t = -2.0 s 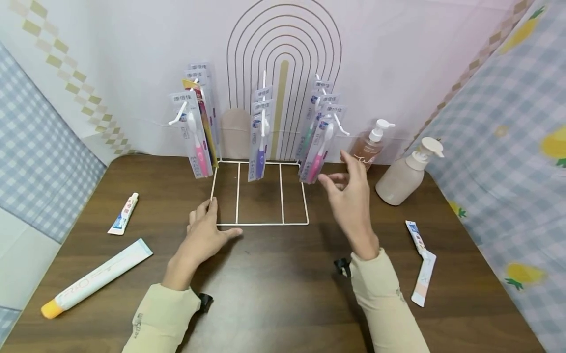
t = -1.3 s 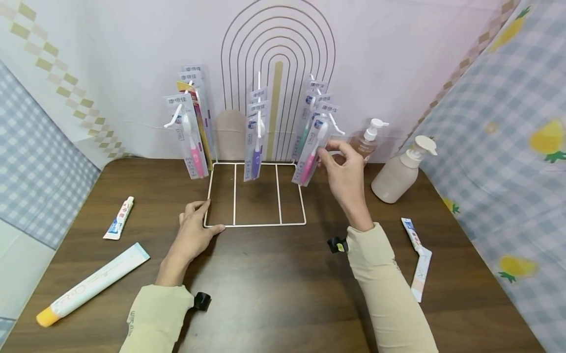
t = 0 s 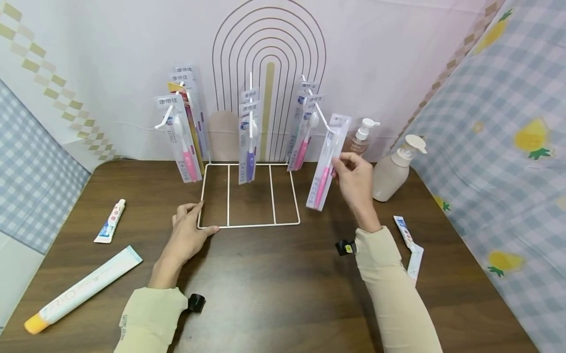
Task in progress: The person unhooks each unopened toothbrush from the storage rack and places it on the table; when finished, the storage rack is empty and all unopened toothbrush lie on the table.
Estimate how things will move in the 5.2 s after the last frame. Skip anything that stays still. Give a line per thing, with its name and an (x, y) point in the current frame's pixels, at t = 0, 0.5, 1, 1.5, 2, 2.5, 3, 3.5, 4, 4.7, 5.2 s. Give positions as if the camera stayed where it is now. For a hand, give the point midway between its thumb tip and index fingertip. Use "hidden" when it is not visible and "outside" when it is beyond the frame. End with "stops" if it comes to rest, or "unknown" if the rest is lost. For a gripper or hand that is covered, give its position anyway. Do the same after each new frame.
packaged pink toothbrush: (328, 164) (314, 196) (308, 206) stops
packaged pink toothbrush: (305, 136) (305, 136) (305, 136) (305, 136) (305, 136) (305, 136) (305, 136) (305, 136) (307, 137) (325, 139) (325, 177)
right hand: (333, 160) (321, 185) (314, 196) (313, 197) (311, 199) (312, 195) (313, 161) (307, 153) (309, 152) (325, 156) (330, 184)

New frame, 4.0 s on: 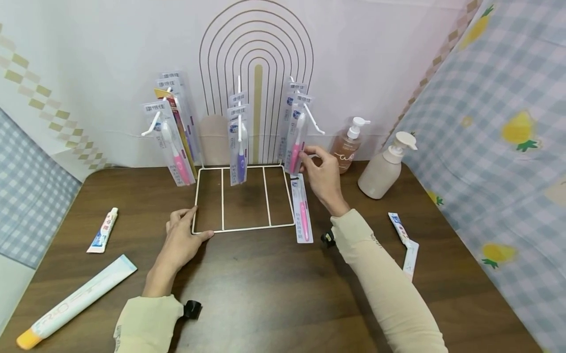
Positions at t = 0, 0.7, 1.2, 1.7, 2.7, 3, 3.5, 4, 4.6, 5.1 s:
packaged pink toothbrush: (298, 137) (317, 139) (318, 177) (315, 196) (313, 203) stops
packaged green toothbrush: (287, 125) (287, 125) (287, 125) (287, 125) (287, 125) (287, 125) (287, 125) (287, 125) (285, 124) (299, 127)
right hand: (301, 153) (317, 156) (323, 184) (321, 200) (322, 206) (322, 207) (322, 195) (301, 143) (291, 134) (303, 133)

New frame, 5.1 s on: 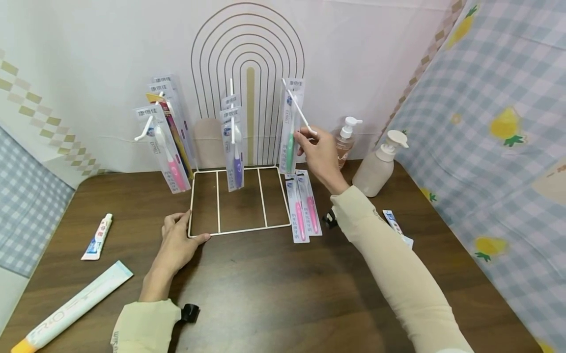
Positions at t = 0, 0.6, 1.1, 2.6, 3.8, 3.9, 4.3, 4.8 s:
packaged green toothbrush: (292, 128) (302, 135) (305, 136) (323, 193) (322, 204) (322, 205) (324, 210) (324, 210)
right hand: (296, 134) (307, 140) (309, 143) (326, 189) (326, 199) (327, 199) (319, 185) (261, 160)

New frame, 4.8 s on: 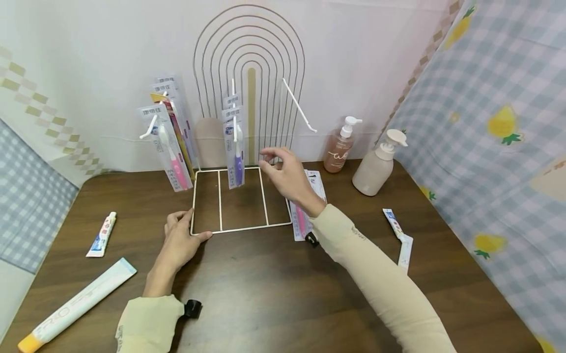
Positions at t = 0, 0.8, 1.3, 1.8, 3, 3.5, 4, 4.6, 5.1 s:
packaged purple toothbrush: (234, 148) (239, 146) (257, 156) (306, 177) (336, 206) (337, 208) (336, 208) (331, 197) (331, 197)
right hand: (263, 159) (244, 150) (263, 158) (309, 165) (337, 194) (337, 197) (339, 197) (318, 175) (257, 149)

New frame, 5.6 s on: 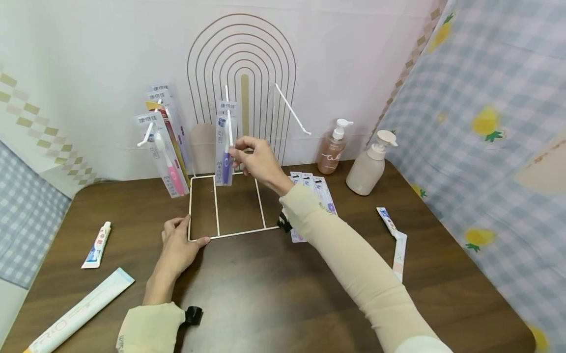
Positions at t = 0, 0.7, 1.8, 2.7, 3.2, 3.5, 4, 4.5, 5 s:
packaged purple toothbrush: (225, 144) (257, 161) (347, 206) (344, 211) stops
right hand: (233, 152) (262, 163) (348, 197) (346, 204) (346, 205) (336, 193) (281, 208) (278, 214) (279, 214)

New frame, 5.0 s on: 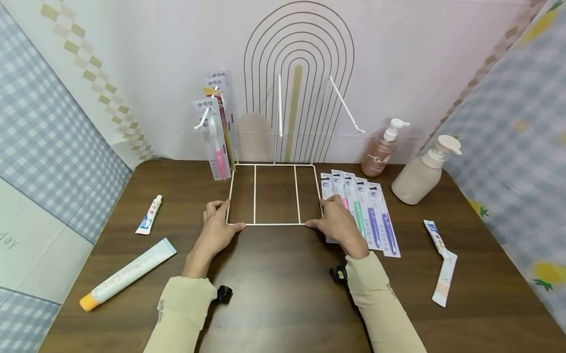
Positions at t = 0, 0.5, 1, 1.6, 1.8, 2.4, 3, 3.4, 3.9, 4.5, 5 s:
packaged pink toothbrush: (214, 140) (214, 140) (214, 140) (215, 140) (215, 141) (235, 154) (251, 183) (250, 196) (244, 207) (229, 209) (226, 208)
left hand: (238, 210) (225, 195) (208, 145) (211, 146) (211, 145) (232, 154) (246, 178) (246, 187) (240, 194) (224, 199) (220, 201)

